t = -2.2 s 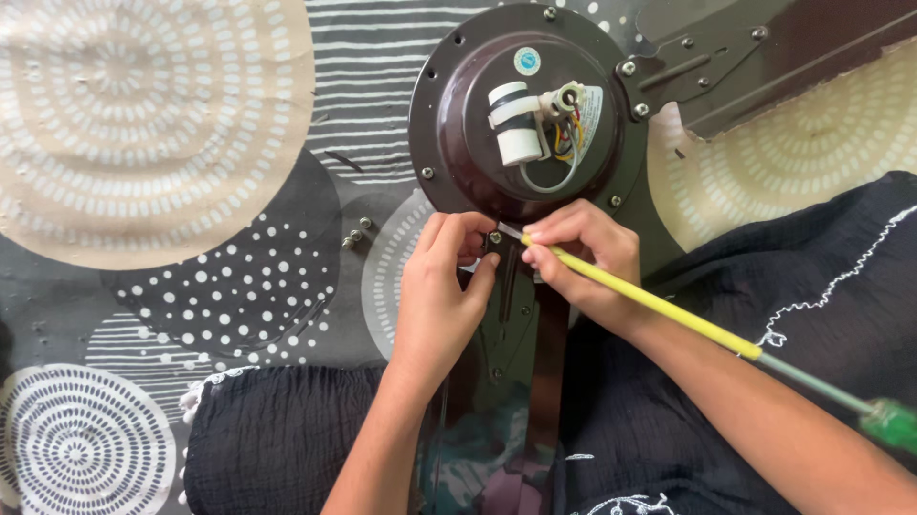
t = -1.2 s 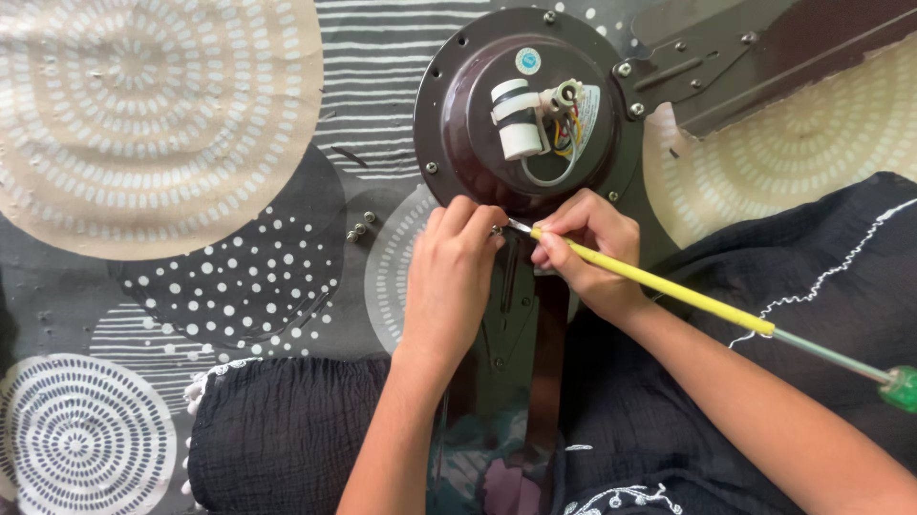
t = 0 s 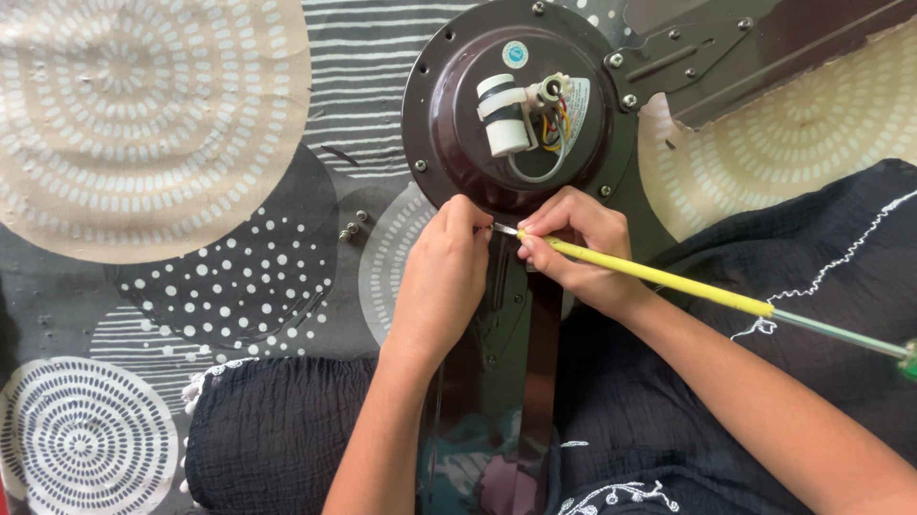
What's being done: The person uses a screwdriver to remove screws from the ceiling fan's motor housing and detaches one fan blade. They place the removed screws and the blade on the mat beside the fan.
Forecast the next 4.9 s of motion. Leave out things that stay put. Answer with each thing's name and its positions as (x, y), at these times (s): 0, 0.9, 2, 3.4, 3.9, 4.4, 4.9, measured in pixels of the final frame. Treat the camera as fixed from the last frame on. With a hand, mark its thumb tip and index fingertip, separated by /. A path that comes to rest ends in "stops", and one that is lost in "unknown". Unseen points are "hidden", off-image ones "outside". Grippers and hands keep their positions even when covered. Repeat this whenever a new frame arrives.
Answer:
screwdriver with green handle and yellow shaft: (764, 309) (749, 318) (756, 319) (749, 359) (751, 370) (765, 368) (775, 362)
small silver screw: (484, 229) (479, 234) (483, 231) (481, 233) (480, 236) (484, 239) (487, 248)
left hand: (484, 230)/(475, 224) (478, 234)/(471, 225) (474, 232)/(473, 222) (476, 232)/(474, 221) (474, 235)/(471, 226) (476, 242)/(476, 231) (491, 253)/(479, 249)
right hand: (529, 243)/(535, 236) (526, 239)/(533, 232) (524, 243)/(532, 235) (509, 255)/(514, 233) (510, 259)/(514, 242) (516, 265)/(519, 249) (518, 271)/(527, 261)

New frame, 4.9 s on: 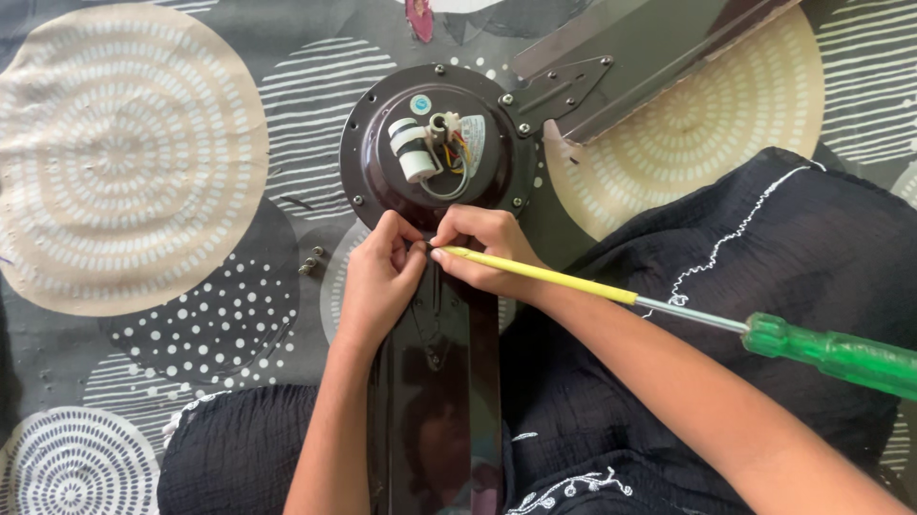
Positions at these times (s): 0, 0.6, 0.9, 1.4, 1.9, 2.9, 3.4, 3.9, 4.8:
screwdriver with green handle and yellow shaft: (652, 303) (661, 292) (626, 228) (354, 144) (403, 203) (455, 203) (435, 262) (436, 202) (453, 228)
small silver screw: (423, 246) (414, 250) (430, 271) (469, 321) (469, 321) hidden hidden hidden hidden
left hand: (421, 245)/(411, 243) (405, 247)/(400, 242) (433, 234)/(439, 203) (402, 217)/(433, 226) (404, 209)/(429, 236) (427, 215)/(454, 231) (437, 249)/(461, 250) (436, 215)/(461, 213) (417, 175)/(438, 237)
right hand: (437, 253)/(443, 244) (426, 254)/(442, 251) (420, 239)/(442, 241) (440, 244)/(433, 236) unknown

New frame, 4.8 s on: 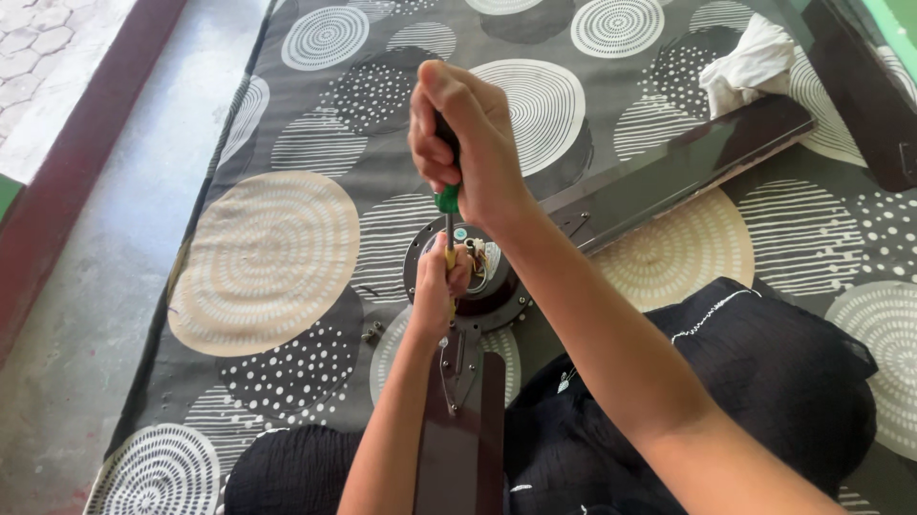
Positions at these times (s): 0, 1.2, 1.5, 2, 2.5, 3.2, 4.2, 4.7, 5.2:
screwdriver with green handle and yellow shaft: (450, 229) (445, 232) (449, 256) (446, 222) (464, 220) (470, 232) (469, 241) stops
left hand: (439, 233)/(448, 276) (470, 237)/(474, 278) (474, 258)/(461, 296) (469, 232)/(460, 272) (484, 225)/(463, 266) (488, 235)/(475, 277) (488, 237)/(471, 280) (486, 238)/(471, 281) (480, 240)/(471, 280)
right hand: (440, 69)/(437, 131) (411, 34)/(442, 129) (421, 97)/(460, 172) (408, 92)/(396, 106) (467, 69)/(462, 122) (500, 82)/(455, 138) (520, 98)/(460, 160) (532, 92)/(463, 157) (500, 87)/(452, 150)

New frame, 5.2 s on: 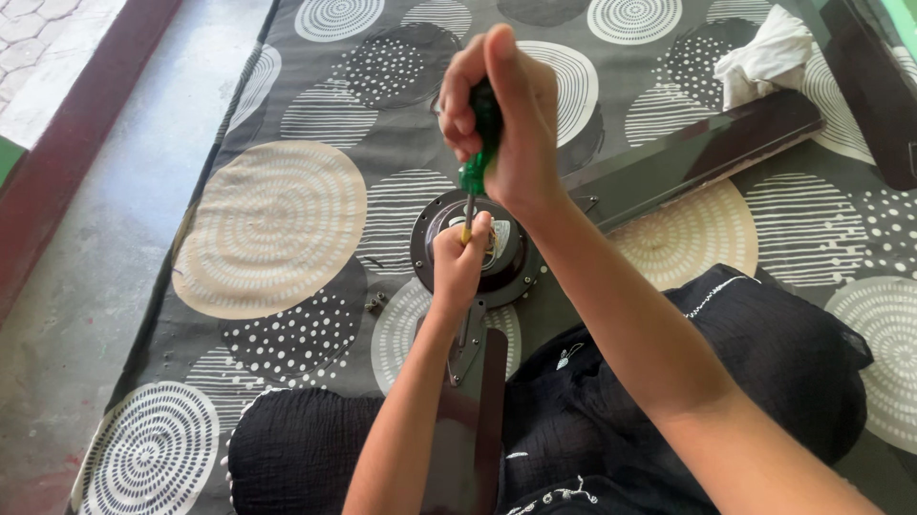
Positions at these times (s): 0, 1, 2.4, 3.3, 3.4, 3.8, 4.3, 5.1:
screwdriver with green handle and yellow shaft: (470, 210) (469, 217) (441, 203) (450, 190) (453, 188) (422, 210) (384, 200) (447, 202)
left hand: (484, 215)/(472, 255) (483, 250)/(479, 237) (460, 259)/(463, 246) (465, 277)/(469, 247) (467, 275)/(470, 258) (472, 271)/(453, 277) (465, 272)/(452, 272) (456, 291)/(458, 275)
right hand: (518, 41)/(465, 109) (448, 44)/(435, 93) (414, 89)/(404, 85) (435, 74)/(455, 44) (450, 59)/(438, 49) (444, 131)/(470, 62) (398, 142)/(417, 48) (482, 89)/(468, 60)

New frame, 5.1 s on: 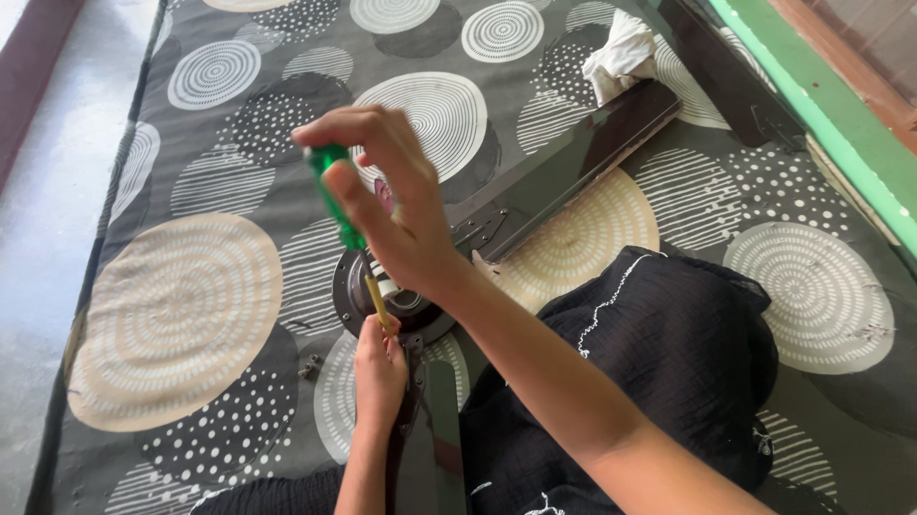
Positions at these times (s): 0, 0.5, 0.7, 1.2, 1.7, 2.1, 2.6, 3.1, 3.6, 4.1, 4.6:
screwdriver with green handle and yellow shaft: (361, 255) (448, 216) (479, 218) (632, 224) (650, 269) (645, 270) (596, 272) stops
dark brown fan blade: (426, 436) (426, 436) (426, 436) (426, 436) (426, 436) (426, 436) (426, 436) (426, 436) (426, 436) outside (462, 505)
left hand: (393, 340)/(391, 323) (403, 348)/(399, 335) (398, 345)/(397, 335) (395, 342)/(389, 341) (401, 351)/(396, 346) (402, 345)/(392, 344) (397, 353)/(400, 333) (405, 340)/(391, 341) (320, 343)/(321, 367) (426, 421)/(409, 426) (397, 390)/(402, 392)
right hand: (328, 171)/(312, 142) (492, 128)/(476, 101) (532, 135)/(533, 109) (737, 161)/(752, 128) (741, 202)/(738, 186) (731, 205)/(728, 190) (724, 198)/(725, 209) (715, 198)/(715, 196) (607, 237)/(599, 238) (509, 288)/(501, 282) (418, 361)/(406, 349)

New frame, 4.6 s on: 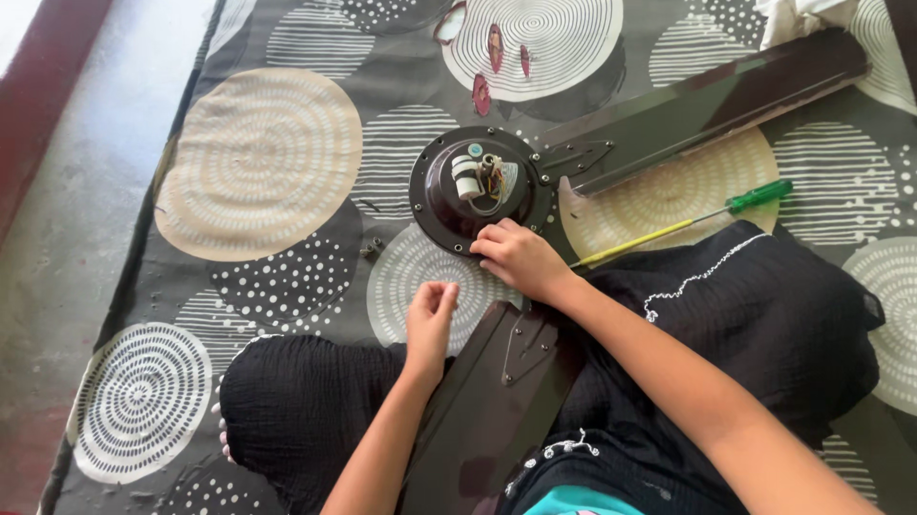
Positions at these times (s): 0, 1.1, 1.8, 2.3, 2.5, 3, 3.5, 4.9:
small silver screw: hidden (443, 279) (433, 272) (295, 257) (313, 259) (353, 264) (348, 262) (355, 249)
left hand: (455, 288)/(457, 291) (439, 275)/(447, 272) (430, 273)/(436, 263) (297, 261)/(298, 257) (316, 258)/(318, 254) (351, 267)/(348, 266) (349, 261)/(345, 262) (354, 249)/(350, 250)
right hand: (484, 265)/(476, 250) (450, 280)/(452, 269) (472, 266)/(466, 245) (476, 264)/(475, 258) (441, 257)/(438, 251) (371, 242)/(367, 240) (365, 247)/(365, 246) (369, 248)/(371, 247)

